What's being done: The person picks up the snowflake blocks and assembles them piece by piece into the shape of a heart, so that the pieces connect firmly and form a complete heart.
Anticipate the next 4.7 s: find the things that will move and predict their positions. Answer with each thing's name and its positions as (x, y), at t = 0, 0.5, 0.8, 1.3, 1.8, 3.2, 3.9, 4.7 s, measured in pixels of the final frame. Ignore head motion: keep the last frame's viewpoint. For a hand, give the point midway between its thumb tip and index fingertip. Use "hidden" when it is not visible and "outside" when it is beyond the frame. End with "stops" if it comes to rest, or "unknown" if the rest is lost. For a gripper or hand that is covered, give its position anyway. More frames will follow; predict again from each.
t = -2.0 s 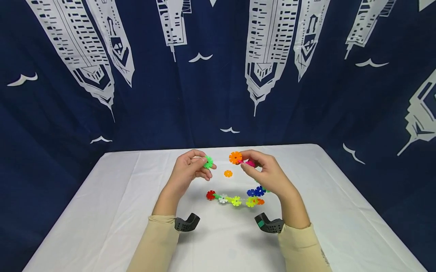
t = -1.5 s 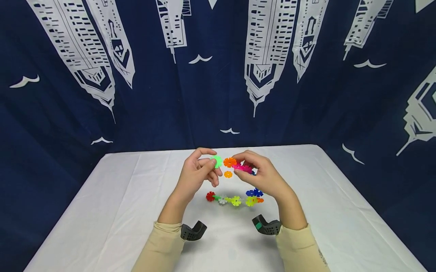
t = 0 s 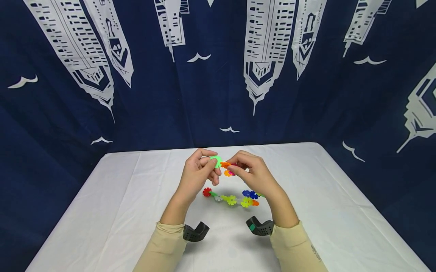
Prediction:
multicolored snowflake block chain: (253, 194) (252, 190) (250, 190) (252, 191) (254, 189) (267, 185) (266, 187) (262, 190)
green snowflake block: (217, 162) (218, 161) (219, 162) (219, 161) (224, 160) (242, 156) (238, 160) (234, 163)
orange snowflake block: (228, 173) (228, 173) (228, 173) (228, 173) (228, 173) (228, 173) (225, 176) (210, 158)
left hand: (222, 158) (225, 158) (225, 158) (224, 157) (223, 157) (234, 173) (229, 176) (216, 157)
right hand: (232, 168) (233, 167) (232, 166) (231, 166) (236, 163) (251, 157) (246, 161) (240, 165)

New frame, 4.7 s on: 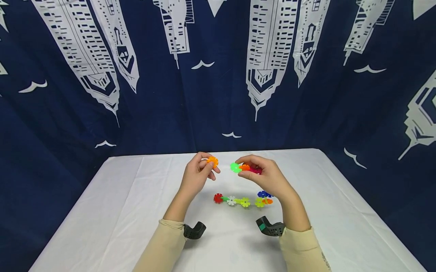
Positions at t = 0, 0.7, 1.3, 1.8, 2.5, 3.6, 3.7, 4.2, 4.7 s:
multicolored snowflake block chain: (264, 194) (257, 194) (257, 193) (257, 196) (254, 191) (230, 173) (228, 173) (222, 180) (221, 182)
green snowflake block: (236, 168) (229, 172) (230, 173) (229, 174) (222, 170) (190, 164) (189, 169) (196, 209) (198, 215)
orange snowflake block: (213, 162) (218, 171) (220, 172) (219, 172) (214, 169) (184, 166) (183, 171) (195, 215) (198, 222)
left hand: (218, 161) (225, 170) (228, 174) (228, 174) (222, 169) (190, 165) (189, 170) (197, 211) (202, 208)
right hand: (242, 169) (236, 173) (235, 174) (234, 175) (239, 172) (244, 179) (245, 177) (245, 172) (254, 199)

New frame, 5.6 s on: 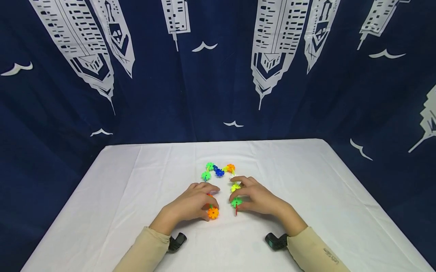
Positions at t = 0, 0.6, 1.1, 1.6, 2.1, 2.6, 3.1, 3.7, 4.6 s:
multicolored snowflake block chain: (219, 173) (218, 173) (216, 169) (223, 167) (227, 166) (228, 166) (234, 166) (228, 171) (222, 163)
green snowflake block: (211, 206) (214, 205) (214, 206) (215, 206) (216, 206) (217, 206) (218, 207) (216, 213) (219, 212)
orange snowflake block: (213, 213) (216, 211) (217, 213) (218, 213) (219, 212) (221, 211) (223, 213) (221, 219) (224, 217)
left hand: (218, 215) (224, 215) (225, 216) (225, 216) (226, 215) (227, 214) (220, 194) (203, 172) (215, 159)
right hand: (238, 206) (235, 211) (233, 213) (229, 210) (228, 208) (229, 207) (233, 192) (232, 170) (226, 164)

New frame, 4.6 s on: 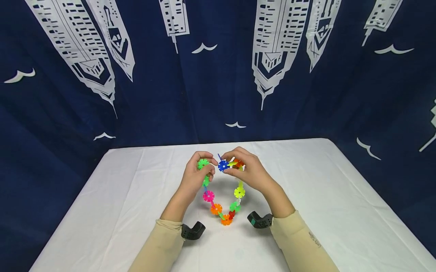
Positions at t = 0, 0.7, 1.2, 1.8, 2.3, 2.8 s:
multicolored snowflake block chain: (223, 165) (224, 167) (223, 172) (223, 173) (218, 175) (220, 177)
left hand: (216, 161) (215, 159) (213, 160) (216, 161) (212, 163) (210, 169)

